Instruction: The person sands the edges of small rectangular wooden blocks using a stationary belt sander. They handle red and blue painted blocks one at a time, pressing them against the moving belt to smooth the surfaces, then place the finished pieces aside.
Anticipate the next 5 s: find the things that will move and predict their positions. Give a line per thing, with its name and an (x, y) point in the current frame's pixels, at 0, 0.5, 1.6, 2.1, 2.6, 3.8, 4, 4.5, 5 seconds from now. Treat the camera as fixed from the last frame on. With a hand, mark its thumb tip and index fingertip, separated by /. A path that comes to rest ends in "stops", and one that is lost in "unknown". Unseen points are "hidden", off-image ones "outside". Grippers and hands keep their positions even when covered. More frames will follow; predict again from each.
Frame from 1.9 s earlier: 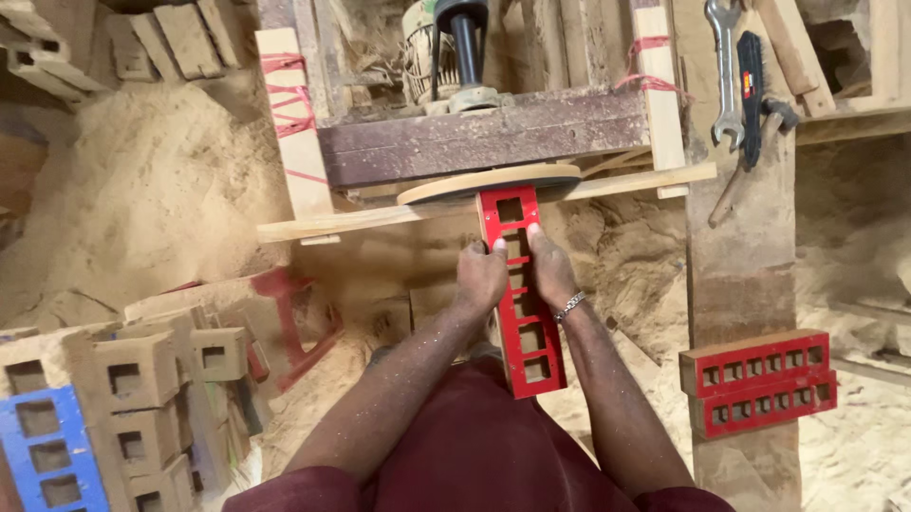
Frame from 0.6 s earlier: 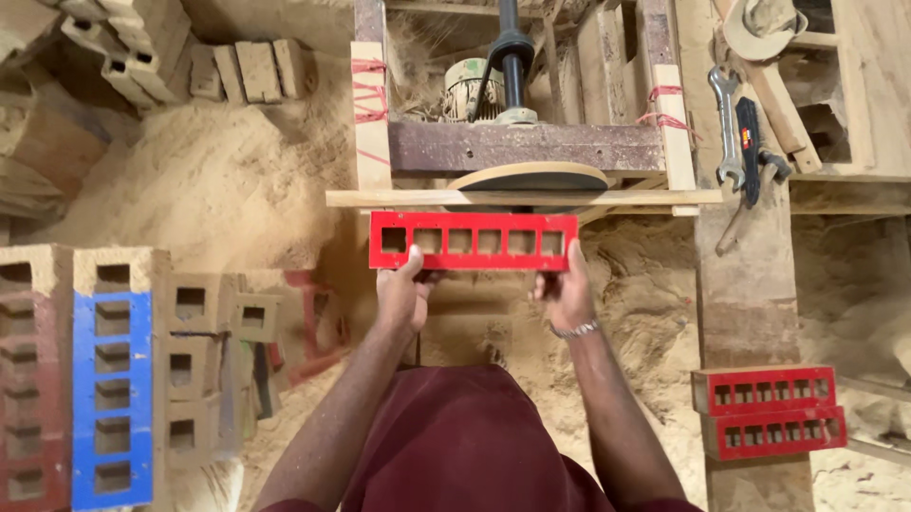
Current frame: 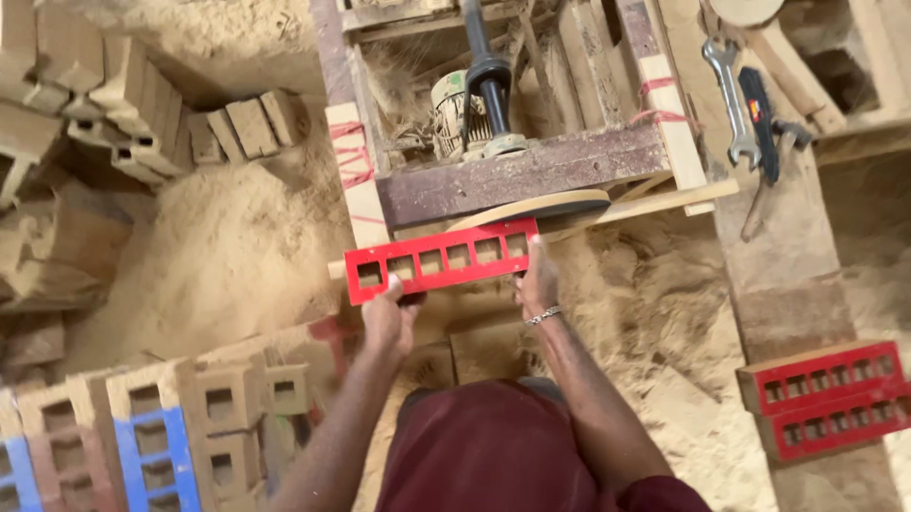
red wooden block with six square holes: (443, 260) (515, 243) (662, 326) (594, 332) (466, 244) (633, 331) (591, 344) (527, 310) (575, 303)
left hand: (394, 276)/(396, 267) (468, 261)/(460, 248) (585, 349)/(569, 314) (515, 358)/(503, 321) (419, 261)/(421, 256) (611, 364)/(587, 309) (586, 342)/(577, 307) (502, 271)/(518, 282) (551, 262)/(560, 268)
right hand: (538, 235)/(520, 258) (611, 223)/(593, 234) (797, 347)/(750, 293) (730, 358)/(682, 314) (558, 226)/(546, 244) (642, 352)/(658, 314) (614, 324)/(613, 298) (537, 257)/(520, 271) (586, 247)/(565, 260)

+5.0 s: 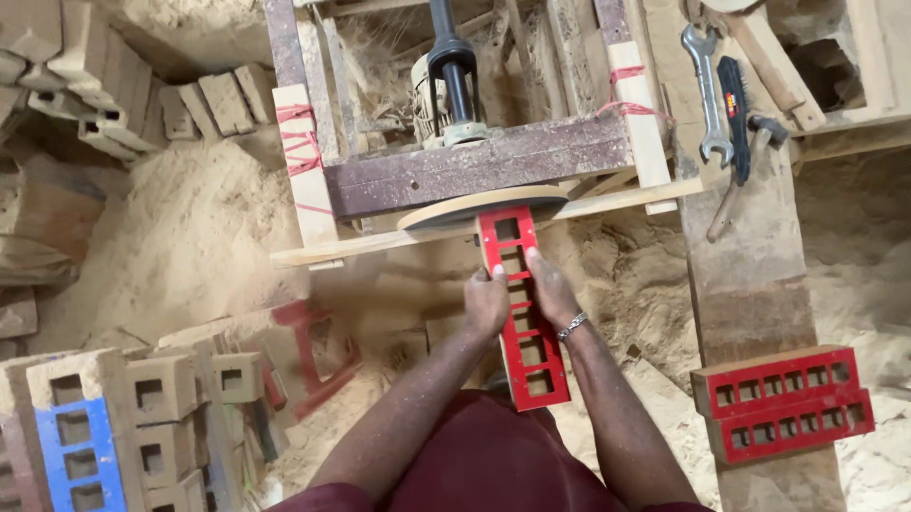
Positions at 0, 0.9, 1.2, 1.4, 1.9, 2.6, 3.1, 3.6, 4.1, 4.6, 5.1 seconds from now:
red wooden block with six square holes: (522, 307) (520, 341) (483, 311) (480, 314) (535, 303) (574, 337) (472, 313) (438, 232) (459, 214) (599, 187) (760, 348)
left hand: (499, 264)/(509, 270) (501, 320)/(508, 311) (457, 273)/(471, 283) (455, 273)/(464, 278) (512, 264)/(514, 267) (555, 353)/(551, 339) (409, 338)/(426, 319) (394, 238)/(408, 231) (425, 226)/(437, 232) (574, 187)/(581, 199) (657, 285)/(685, 317)
right hand: (536, 250)/(518, 261) (537, 302)/(518, 305) (494, 257)/(475, 274) (487, 254)/(473, 263) (548, 249)/(529, 262) (546, 345)/(573, 330) (557, 357)/(555, 334) (536, 217)/(509, 223) (555, 201)/(536, 208) (699, 172)/(669, 176) (895, 438)/(830, 379)

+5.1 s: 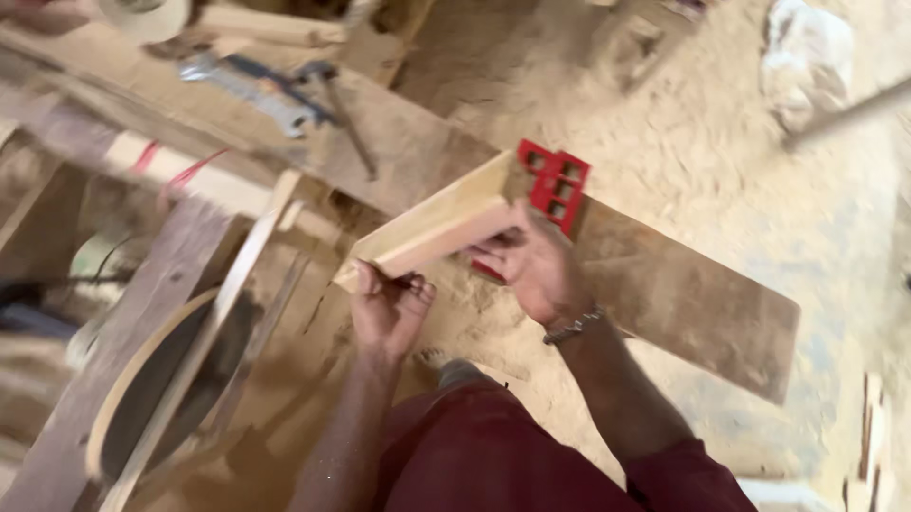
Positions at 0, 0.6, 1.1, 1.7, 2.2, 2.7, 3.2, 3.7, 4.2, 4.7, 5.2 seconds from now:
red wooden block with six square holes: (434, 225) (588, 224) (572, 238) hidden hidden hidden hidden hidden (590, 216) stops
blue wooden block with six square holes: outside outside outside outside outside outside outside (309, 463) (198, 468) (201, 467) (234, 392)
left hand: (348, 260)/(392, 251) (441, 290)/(422, 269) (457, 277)/(454, 262) (283, 423)/(263, 407) outside outside outside outside/(327, 506) outside outside/(198, 509) (228, 441)/(226, 441)
right hand: (527, 198)/(481, 194) (563, 314)/(561, 289) (558, 323)/(557, 307) (437, 338)/(420, 304) (355, 445)/(333, 429) outside outside (341, 400)/(325, 388) (245, 365)/(254, 378) (239, 366)/(260, 386) (271, 292)/(284, 315)

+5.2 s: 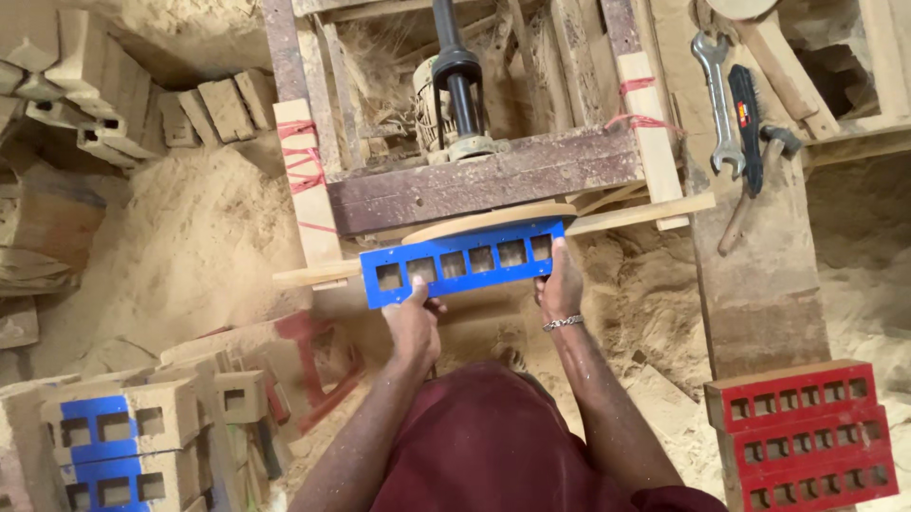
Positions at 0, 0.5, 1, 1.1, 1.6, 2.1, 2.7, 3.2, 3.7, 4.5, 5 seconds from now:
blue wooden block with six square holes: (465, 262) (548, 245) (607, 212) (619, 215) (534, 336) (429, 256) (522, 248) (608, 223) (595, 387) (479, 326) (504, 311)
left hand: (419, 278)/(416, 276) (501, 257)/(501, 264) (566, 226)/(548, 238) (573, 233)/(557, 243) (465, 356)/(455, 336) (383, 272)/(386, 274) (481, 268)/(473, 264) (571, 242)/(573, 249) (543, 400)/(506, 341) (455, 280)/(471, 287) (484, 267)/(492, 270)
right hand: (562, 241)/(545, 261) (646, 223)/(624, 241) (711, 193)/(686, 217) (728, 201)/(695, 221) (668, 343)/(610, 321) (527, 241)/(515, 266) (621, 226)/(600, 242) (713, 202)/(687, 220) (605, 394)/(625, 360) (489, 275)/(471, 296) (518, 263)/(501, 281)

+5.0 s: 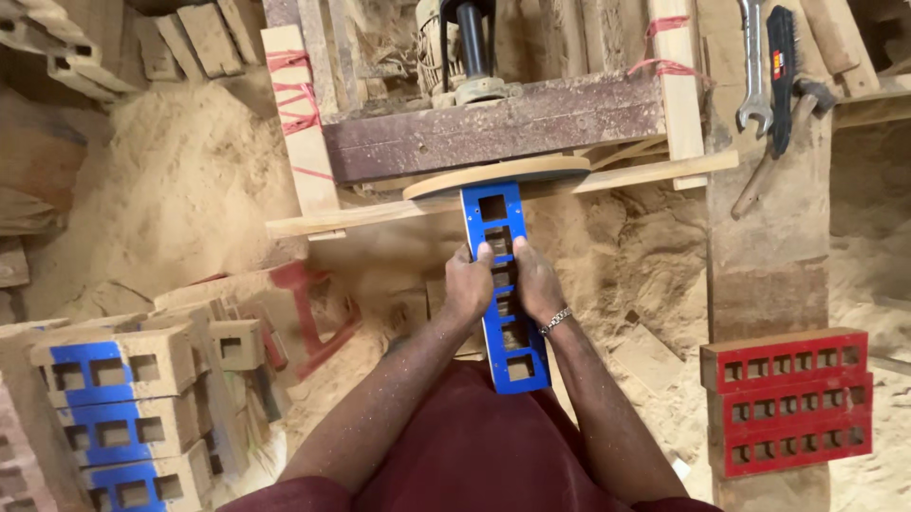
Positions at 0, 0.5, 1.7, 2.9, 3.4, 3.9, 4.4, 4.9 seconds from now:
blue wooden block with six square holes: (507, 287) (563, 279) (502, 303) (594, 263) (501, 350) (418, 252) (397, 228) (465, 218)
left hand: (486, 241)/(495, 244) (545, 235)/(549, 240) (477, 253)/(495, 264) (579, 219)/(578, 232) (459, 342)/(456, 314) (374, 270)/(371, 255) (357, 246)/(356, 231) (424, 236)/(410, 223)
right hand: (523, 238)/(504, 254) (584, 228)/(560, 245) (514, 253)/(495, 269) (614, 218)/(588, 230) (545, 359)/(565, 304) (530, 241)/(506, 258) (503, 211)/(489, 239) (571, 201)/(552, 223)

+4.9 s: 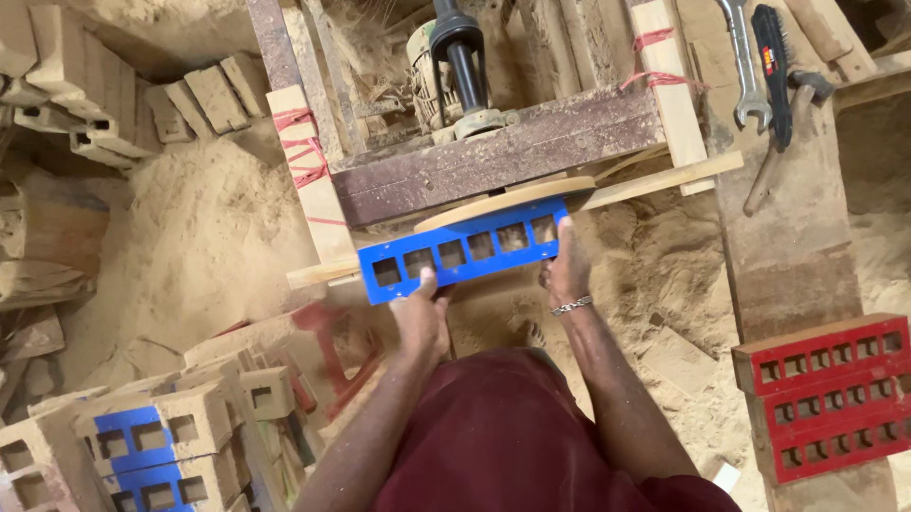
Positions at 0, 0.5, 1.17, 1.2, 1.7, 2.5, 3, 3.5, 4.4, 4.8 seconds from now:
blue wooden block with six square holes: (465, 250) (553, 229) (627, 268) (619, 292) (488, 303) (454, 244) (540, 216) (622, 184) (541, 354) (496, 312)
left hand: (427, 272)/(413, 261) (517, 249)/(498, 243) (567, 295)/(561, 280) (559, 313)/(547, 290) (435, 328)/(427, 307) (419, 269)/(409, 254) (505, 241)/(497, 236) (587, 200)/(584, 202) (534, 335)/(530, 309) (467, 276)/(485, 277)
right hand: (566, 222)/(550, 246) (658, 196)/(637, 223) (763, 265)/(715, 255) (766, 294)/(714, 268) (612, 297)/(584, 293) (554, 212)/(547, 234) (645, 184)/(625, 188) (736, 153)/(711, 174) (558, 326)/(542, 303) (503, 265)/(484, 281)

